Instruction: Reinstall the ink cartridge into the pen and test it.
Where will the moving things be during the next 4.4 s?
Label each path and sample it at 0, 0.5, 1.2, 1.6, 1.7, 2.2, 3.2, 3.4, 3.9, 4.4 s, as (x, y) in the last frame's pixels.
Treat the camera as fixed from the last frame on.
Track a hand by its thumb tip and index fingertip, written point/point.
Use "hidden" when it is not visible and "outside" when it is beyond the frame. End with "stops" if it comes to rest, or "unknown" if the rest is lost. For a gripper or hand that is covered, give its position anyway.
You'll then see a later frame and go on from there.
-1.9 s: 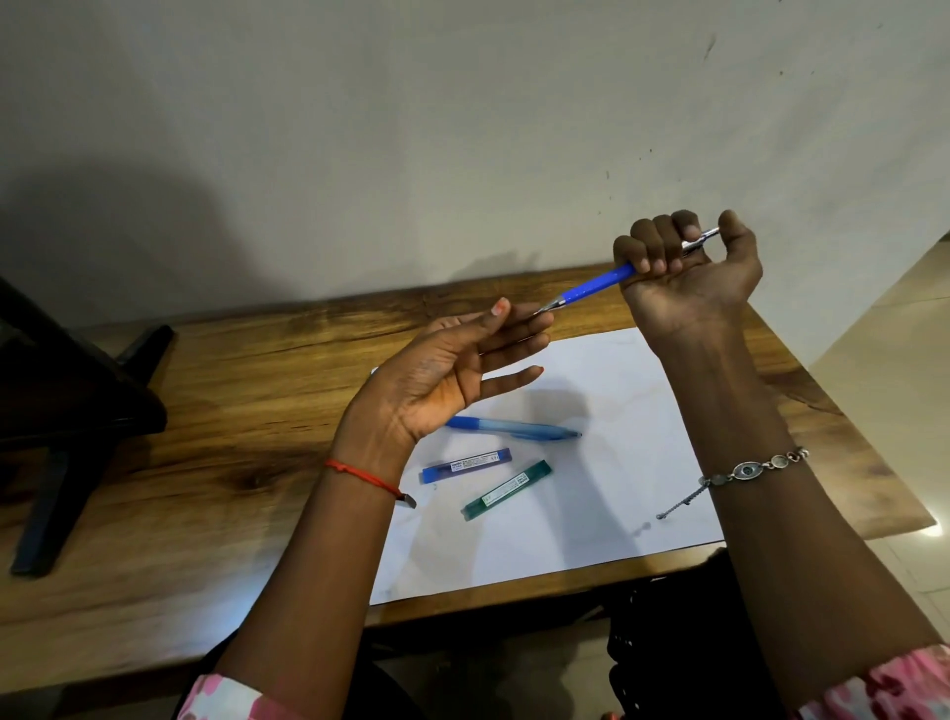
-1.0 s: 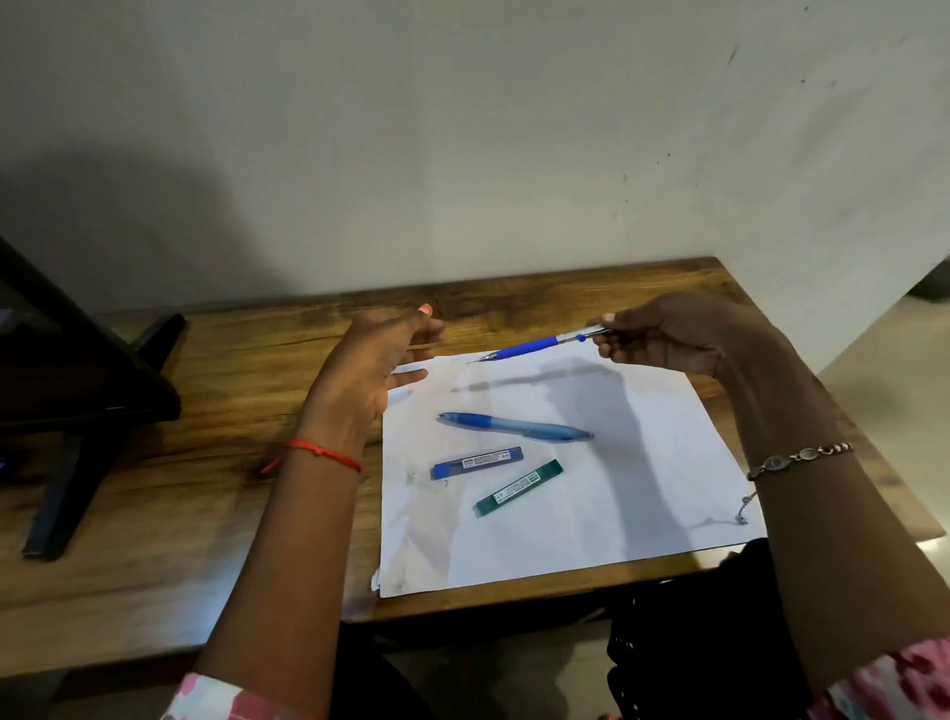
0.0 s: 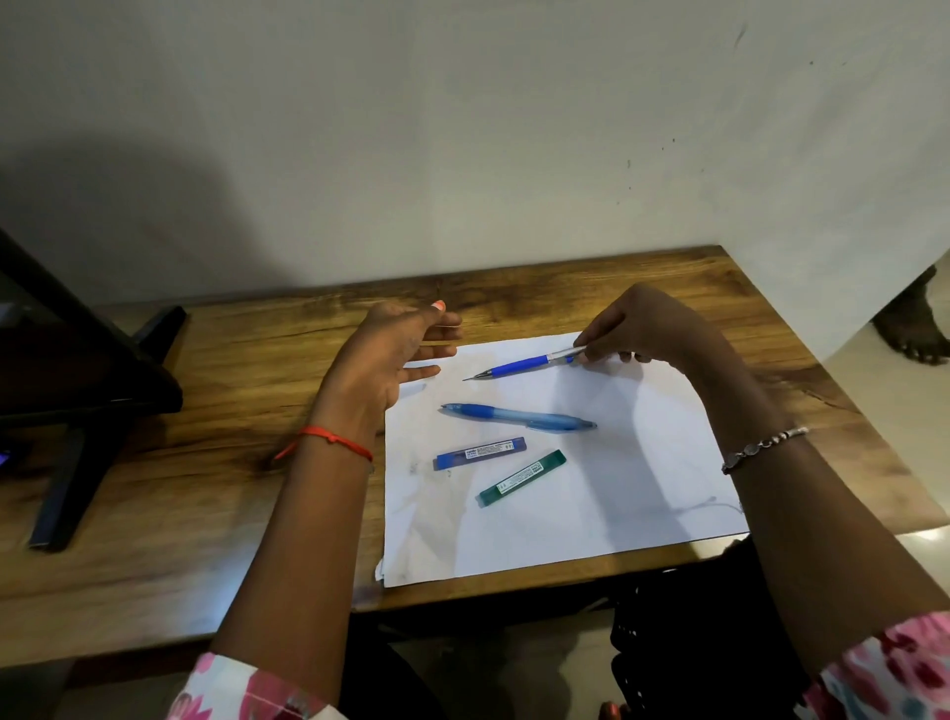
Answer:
light blue mechanical pencil: (518, 417) (518, 417) (518, 417) (518, 417) (518, 417) (553, 422) (535, 313) (537, 309) (542, 305) (541, 299)
left hand: (442, 302)/(463, 324) (445, 305)/(465, 324) (443, 303)/(464, 323) (445, 306)/(464, 326) (452, 312)/(463, 325) (550, 427)/(546, 410) (541, 307)/(538, 312) (542, 303)/(541, 312) stops
right hand: (586, 360)/(577, 346) (580, 355)/(576, 345) (578, 351)/(571, 340) (572, 352)/(566, 342) (569, 351)/(563, 340) (547, 370)/(549, 365) (559, 295)/(556, 298) (563, 289)/(556, 287) (566, 283)/(554, 276) (566, 277)/(556, 279)

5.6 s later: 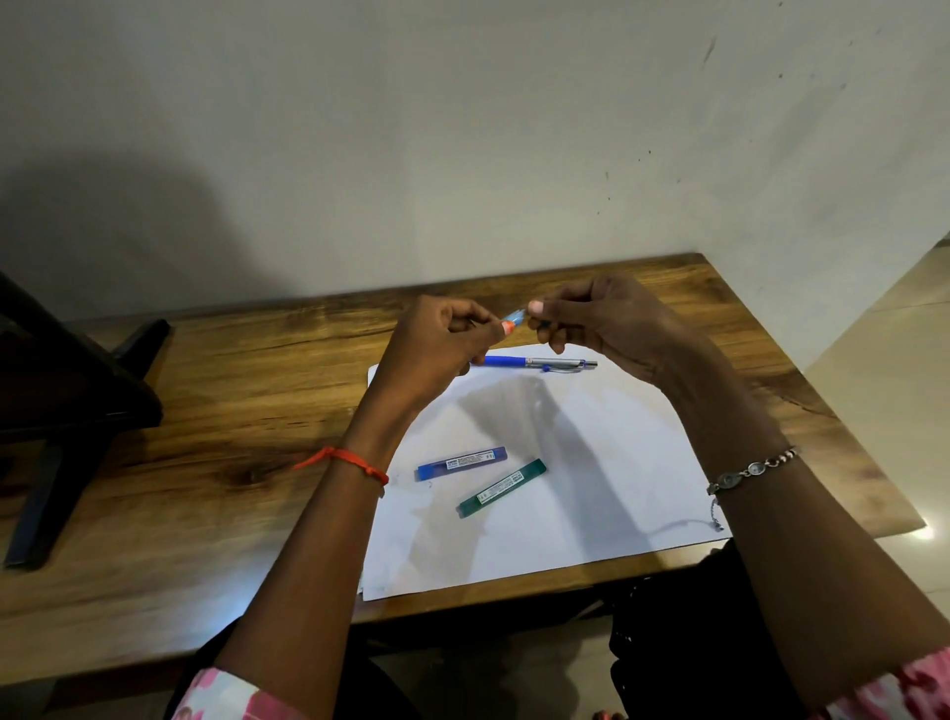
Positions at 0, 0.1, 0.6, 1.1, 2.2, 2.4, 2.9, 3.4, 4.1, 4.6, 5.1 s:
light blue mechanical pencil: (508, 322) (510, 323) (499, 326) (508, 335) (510, 333) (511, 332) (522, 353) (514, 376) (503, 400) stops
left hand: (508, 320)/(504, 331) (509, 321)/(504, 332) (501, 323)/(499, 336) (510, 332)/(503, 345) (511, 329)/(505, 342) (511, 330)/(505, 342) (519, 351)/(512, 357) (505, 399)/(508, 376) (491, 415)/(496, 387) (484, 404)/(487, 382) (487, 418)/(487, 409)
right hand: (533, 312)/(528, 317) (533, 312)/(530, 316) (576, 297)/(576, 307) (592, 401)/(584, 399) (615, 396)/(594, 387) (614, 396)/(602, 389) (577, 367)/(564, 354) (561, 377)/(547, 360) (564, 403)/(552, 386) (523, 431)/(515, 423) (524, 470)/(514, 454)

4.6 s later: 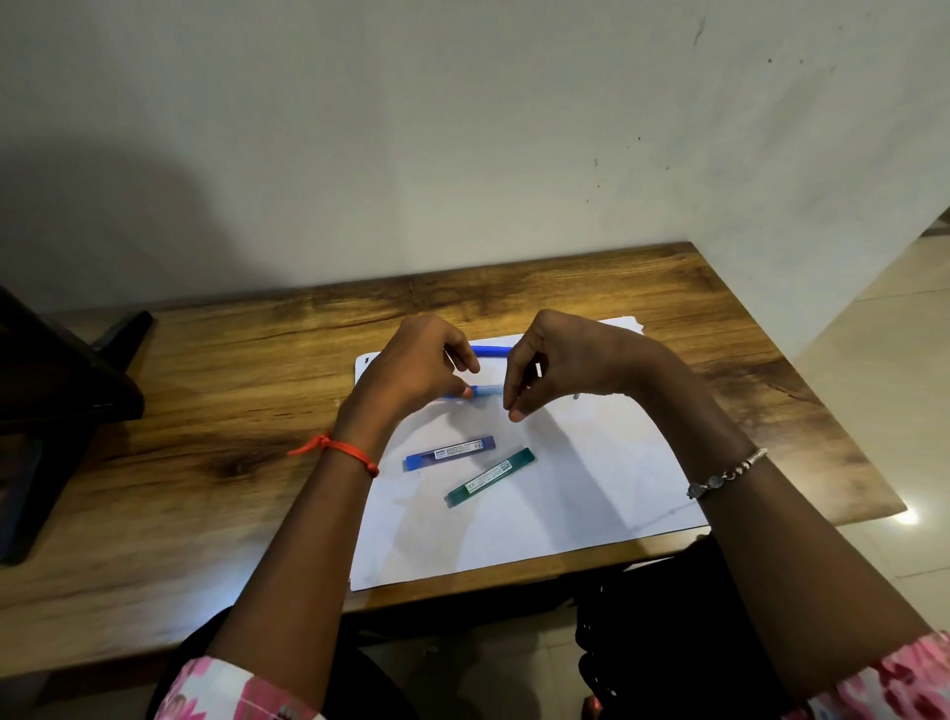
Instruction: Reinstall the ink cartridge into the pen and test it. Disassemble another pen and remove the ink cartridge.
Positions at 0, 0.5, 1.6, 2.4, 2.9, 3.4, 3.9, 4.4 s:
blue lead refill case: (450, 451) (450, 451) (455, 432) (480, 347) (472, 351) (463, 348) (467, 331) (458, 323)
blue lead case cap: (410, 463) (410, 463) (420, 441) (492, 304) (511, 318) (529, 300) (534, 343) (528, 349)
left hand: (472, 395)/(475, 373) (475, 409)/(475, 399) (466, 395)/(474, 396) (486, 324)/(493, 322) (504, 327)/(507, 325) (494, 328)/(500, 327) (484, 329)/(492, 317) (477, 322)/(480, 304)
right hand: (510, 421)/(503, 413) (512, 460)/(502, 445) (494, 416)/(493, 412) (497, 324)/(500, 331) (506, 310)/(506, 314) (522, 291)/(524, 300) (507, 331)/(493, 340) (505, 342)/(493, 343)

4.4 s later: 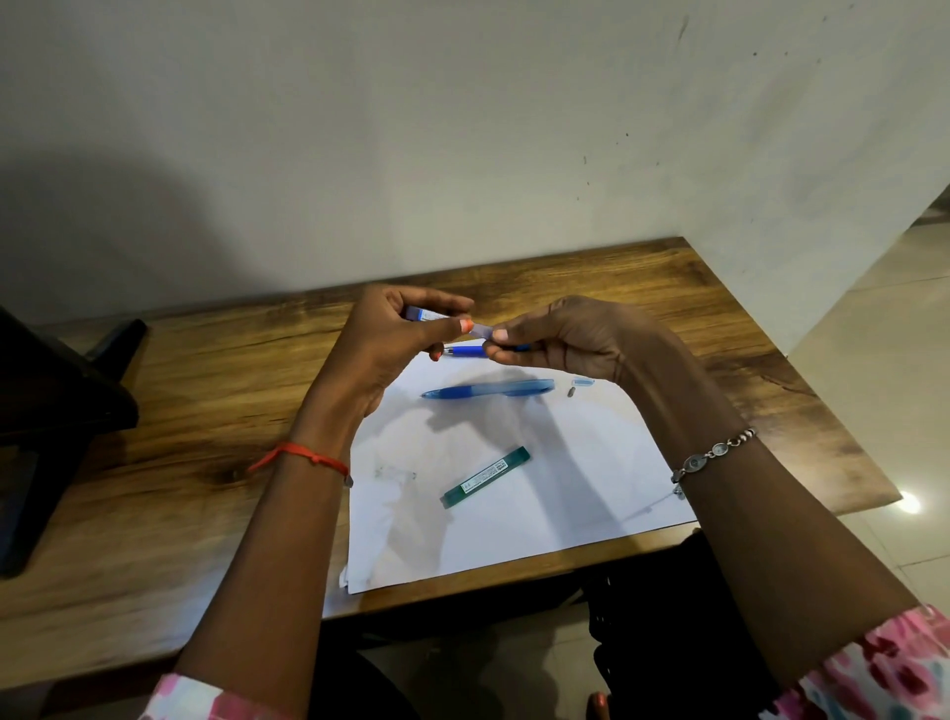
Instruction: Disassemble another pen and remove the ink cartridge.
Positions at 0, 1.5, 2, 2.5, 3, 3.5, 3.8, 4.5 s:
blue lead refill case: (448, 324) (458, 351) (461, 353) (461, 352) (461, 351) (462, 348) (461, 348) (450, 346)
left hand: (468, 322)/(471, 304) (470, 341)/(475, 329) (472, 344)/(478, 330) (477, 344)/(484, 328) (476, 341)/(482, 326) (477, 340)/(485, 325) (475, 339)/(483, 324) (484, 303)/(492, 315)
right hand: (497, 341)/(485, 342) (496, 326)/(504, 351) (504, 306)/(503, 325) (501, 301)/(505, 324) (504, 299)/(521, 320) (513, 296)/(510, 304) (514, 301)/(501, 300) (501, 290)/(515, 309)

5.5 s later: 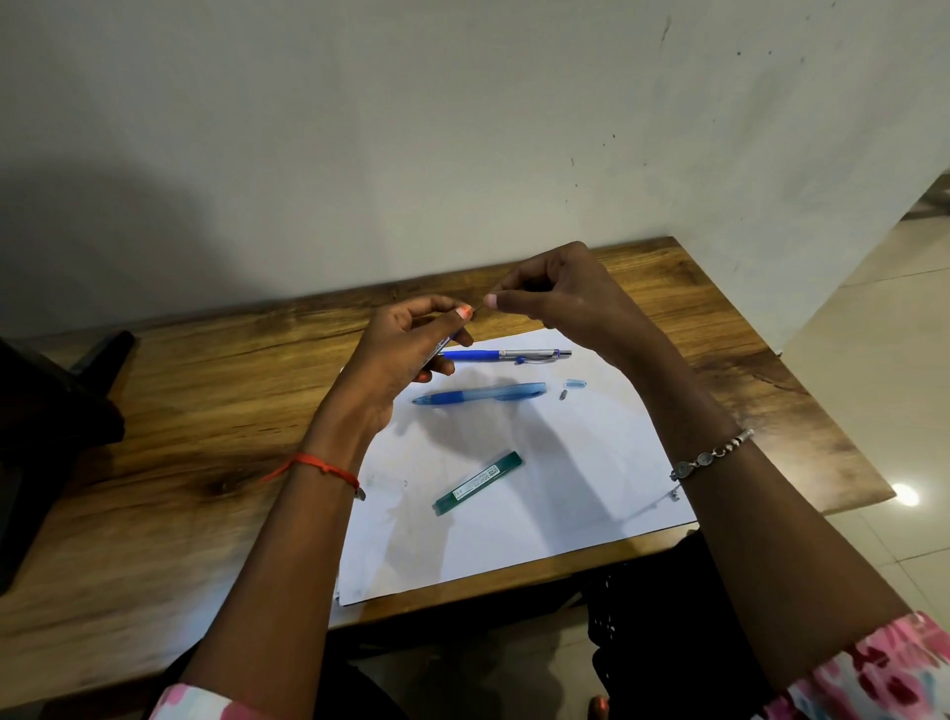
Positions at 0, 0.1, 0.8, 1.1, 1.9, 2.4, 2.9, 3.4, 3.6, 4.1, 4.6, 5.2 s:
blue lead refill case: (438, 349) (438, 349) (438, 351) (436, 349) (454, 346) (447, 344) (453, 342) (454, 341) (453, 344) (453, 347) (449, 353) (428, 370)
blue lead case cap: hidden hidden hidden hidden hidden hidden (495, 297) (488, 305) (485, 308) (479, 311) (474, 315) (473, 316)
thin needle-like pencil lead: (481, 307) (481, 307) (487, 304) (516, 279) (514, 283) hidden hidden hidden hidden hidden hidden hidden
left hand: (468, 302)/(474, 312) (469, 303)/(474, 313) (468, 303)/(476, 315) (468, 301)/(477, 319) (474, 306)/(482, 324) (458, 306)/(469, 320) (466, 309)/(471, 329) stops
right hand: (489, 299)/(487, 301) (489, 298)/(488, 305) (500, 298)/(502, 306) (532, 270)/(531, 285) (522, 278)/(534, 295) (527, 299)/(506, 285) (497, 305)/(482, 295) (488, 305)/(484, 299) (489, 304)/(483, 301) (484, 309)/(475, 301) (478, 310)/(466, 303) (477, 310)/(474, 307)

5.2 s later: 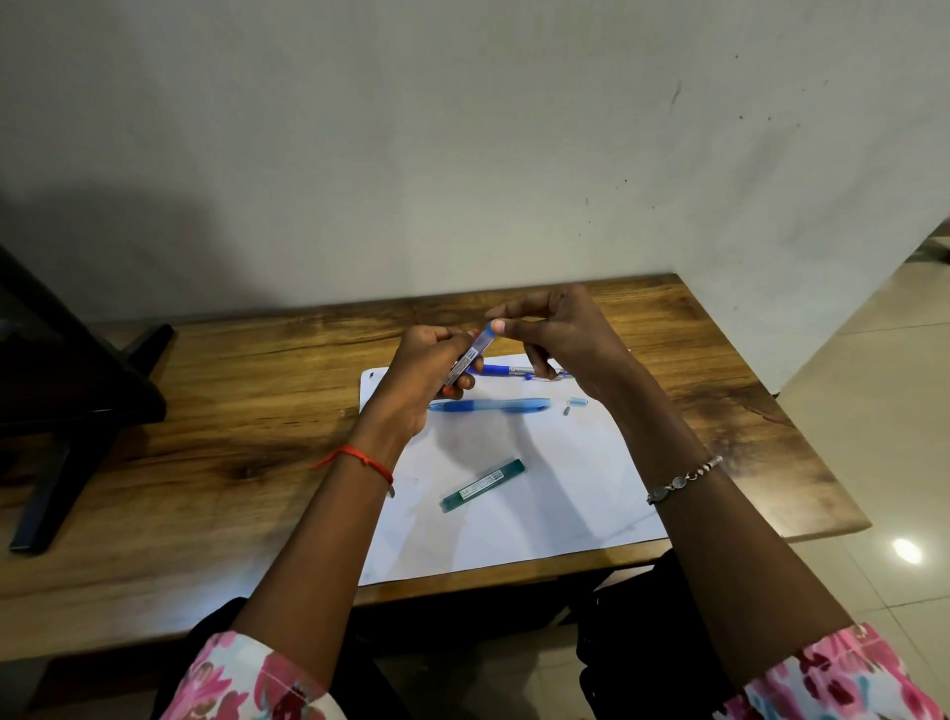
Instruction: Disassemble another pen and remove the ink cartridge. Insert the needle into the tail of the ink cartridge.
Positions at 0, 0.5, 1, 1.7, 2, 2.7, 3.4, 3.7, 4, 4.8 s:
light blue mechanical pencil: (485, 405) (485, 405) (485, 405) (485, 405) (498, 404) (479, 326) (483, 327) (483, 330) stops
blue lead refill case: (468, 359) (468, 364) (444, 451) stops
blue lead case cap: (490, 331) (481, 349) (479, 389) (477, 440) stops
thin needle-like pencil lead: hidden hidden hidden hidden (555, 287) (558, 245) (542, 256) (535, 262) hidden hidden
left hand: (481, 326)/(487, 347) (484, 339)/(487, 356) (458, 335)/(467, 346) (494, 345)/(494, 348) (510, 407)/(509, 387) (478, 330)/(479, 317) (482, 332)/(486, 321) (484, 333)/(486, 322) stops
right hand: (494, 326)/(490, 323) (488, 344)/(482, 336) (471, 434)/(477, 417) (515, 320)/(510, 323) (538, 304)/(535, 306) (539, 260)/(539, 245) (526, 270)/(524, 255) (520, 277)/(516, 259) (520, 270)/(510, 258) (573, 409)/(564, 397)

